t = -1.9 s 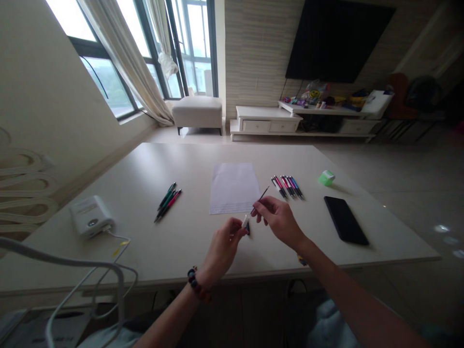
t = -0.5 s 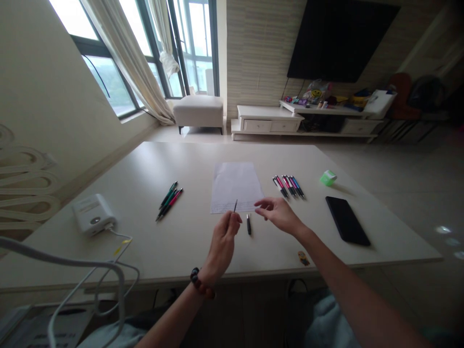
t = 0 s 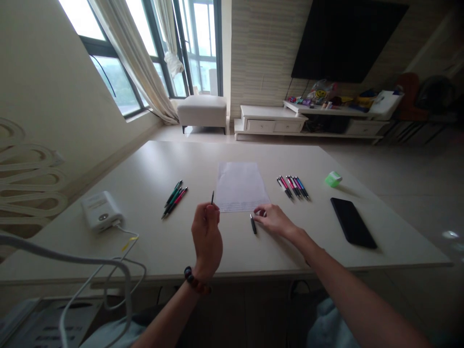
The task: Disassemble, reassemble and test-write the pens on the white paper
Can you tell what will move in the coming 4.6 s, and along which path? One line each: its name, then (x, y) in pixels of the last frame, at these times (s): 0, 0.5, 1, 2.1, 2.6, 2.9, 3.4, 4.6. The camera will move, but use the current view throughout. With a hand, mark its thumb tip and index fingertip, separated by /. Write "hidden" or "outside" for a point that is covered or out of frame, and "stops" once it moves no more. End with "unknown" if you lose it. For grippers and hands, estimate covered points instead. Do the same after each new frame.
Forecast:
thin pen refill: (212, 198) (212, 196) (244, 215) (247, 220) (244, 218) (244, 218) (248, 214) hidden
black pen grip with tip: (254, 224) (254, 224) (254, 224) (256, 222) (258, 203) (261, 201) (258, 197) (252, 213)
left hand: (215, 206)/(219, 214) (214, 204)/(218, 214) (239, 221)/(240, 231) (243, 224)/(243, 234) (241, 222)/(241, 234) (241, 221)/(241, 233) (245, 218)/(245, 229) (250, 224)/(252, 230)
right hand: (254, 218)/(253, 215) (255, 215)/(257, 217) (259, 206)/(256, 208) (251, 225)/(250, 215) (257, 201)/(257, 196) (263, 200)/(265, 195) (259, 200)/(261, 194) (258, 211)/(259, 215)

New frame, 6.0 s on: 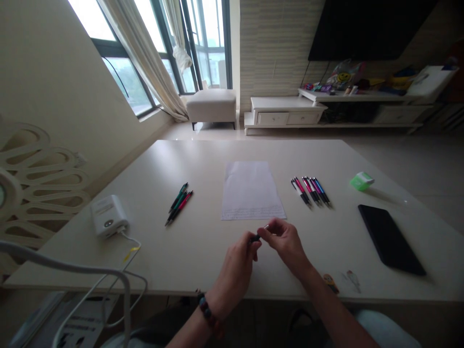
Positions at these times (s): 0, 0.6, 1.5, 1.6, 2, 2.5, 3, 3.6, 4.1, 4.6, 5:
white pen barrel: hidden hidden (247, 232) (245, 225) (294, 197) (318, 199) (299, 198) (305, 201) (302, 200) (290, 197) (276, 193)
black pen grip with tip: (257, 237) (252, 232) (239, 206) (234, 206) (277, 208) (299, 214) (282, 205) (288, 206) (287, 206) (284, 209) (279, 211)
left hand: (258, 241)/(260, 250) (254, 242)/(256, 250) (247, 211)/(250, 217) (242, 207)/(246, 212) (270, 223)/(277, 219) (281, 241)/(279, 223) stops
right hand: (260, 230)/(260, 231) (256, 228)/(254, 228) (264, 216)/(260, 203) (261, 224)/(257, 205) (293, 197)/(288, 195) (324, 182)/(319, 198) (294, 186)/(285, 196) (289, 200)/(284, 203) (288, 202)/(284, 208) unknown

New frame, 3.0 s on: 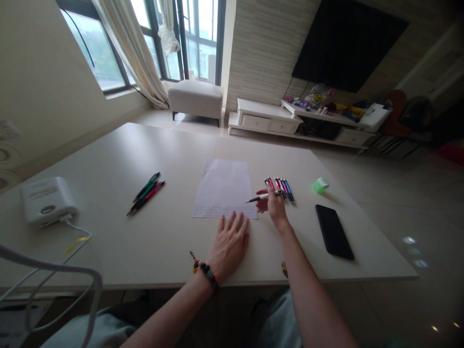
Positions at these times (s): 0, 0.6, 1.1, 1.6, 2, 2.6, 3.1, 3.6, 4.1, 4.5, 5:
white pen barrel: (268, 195) (274, 198) (272, 198) (261, 193) (249, 189) (247, 180) (269, 188) stops
black pen grip with tip: (253, 200) (259, 202) (258, 202) (254, 203) (249, 203) (254, 193) (271, 197) stops
red pen with black grip: (148, 197) (148, 197) (148, 197) (148, 197) (148, 197) (148, 197) (148, 195) (163, 191) (219, 201) (225, 217) (225, 218)
right hand: (265, 184)/(257, 193) (261, 197)/(255, 200) (259, 199)/(255, 204) unknown

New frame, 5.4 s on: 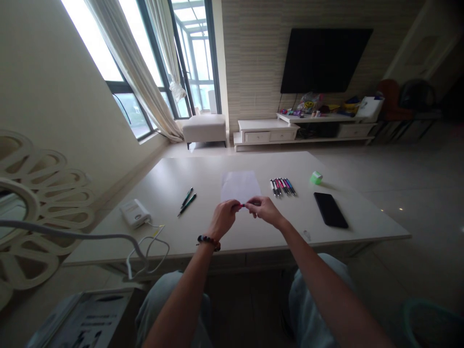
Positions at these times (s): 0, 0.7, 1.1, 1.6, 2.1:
left hand: (240, 206)/(243, 208) (238, 205)/(239, 209) (237, 209)/(239, 212) (235, 211)/(238, 214) (241, 214)/(241, 217)

